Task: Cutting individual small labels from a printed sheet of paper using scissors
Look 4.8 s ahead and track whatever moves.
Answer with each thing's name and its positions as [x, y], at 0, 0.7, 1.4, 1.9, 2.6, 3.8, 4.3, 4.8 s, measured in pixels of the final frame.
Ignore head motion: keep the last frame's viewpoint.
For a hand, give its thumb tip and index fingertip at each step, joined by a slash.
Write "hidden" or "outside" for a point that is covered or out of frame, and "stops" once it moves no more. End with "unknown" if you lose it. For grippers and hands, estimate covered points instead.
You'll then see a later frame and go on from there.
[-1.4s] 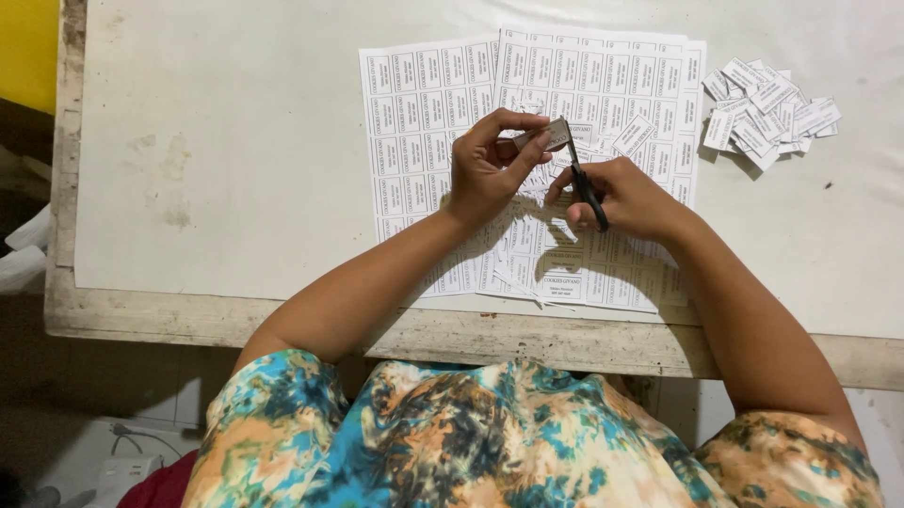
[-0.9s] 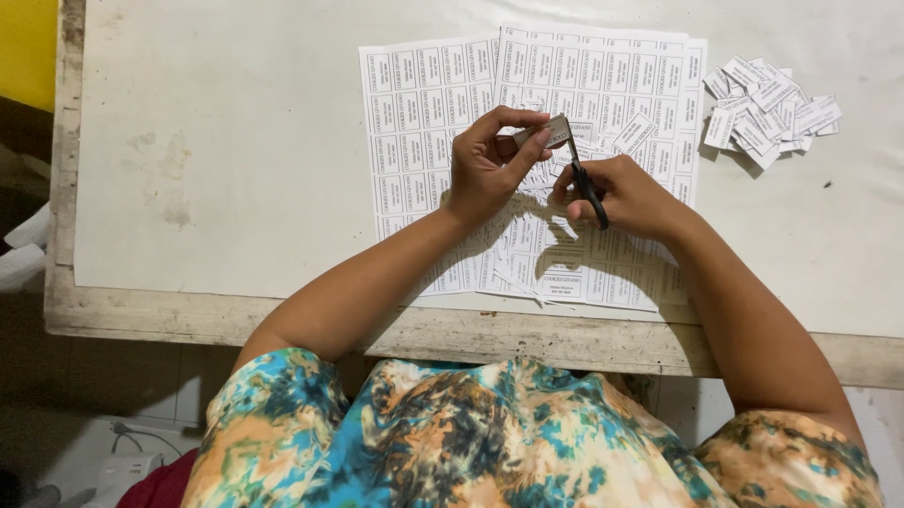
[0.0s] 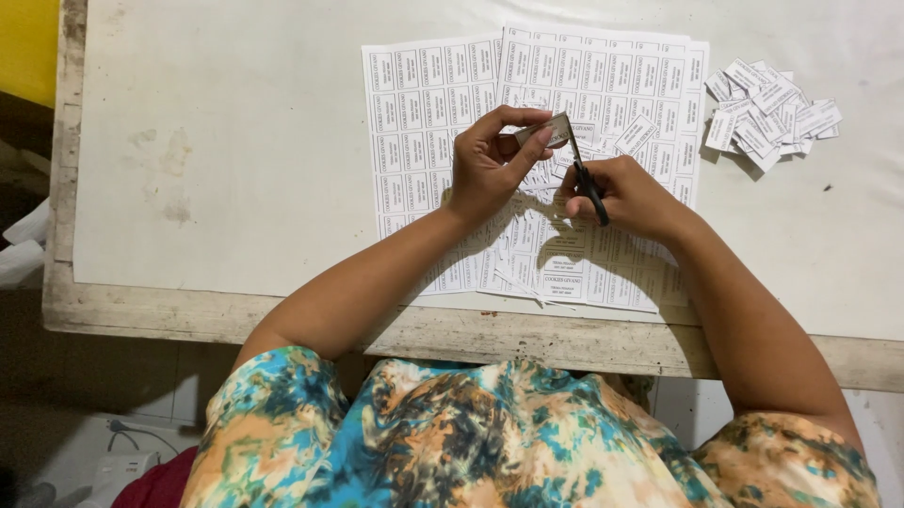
black-handled scissors: [582, 172] [585, 173] [584, 169] [583, 167] [637, 144] [578, 173] stops
small printed paper label: [549, 133] [554, 139] [553, 140] [553, 141] [563, 141] [543, 109] [541, 108] [545, 116]
left hand: [545, 138]/[546, 121] [553, 145]/[556, 130] [554, 144]/[558, 128] [552, 145]/[560, 130] [555, 148]/[529, 83] [548, 137]/[547, 110] [544, 135]/[545, 108] [551, 143]/[550, 119]
right hand: [557, 212]/[567, 204] [568, 212]/[570, 202] [562, 210]/[569, 200] [560, 204]/[571, 202] [579, 157]/[585, 157] [555, 216]/[556, 199] stops

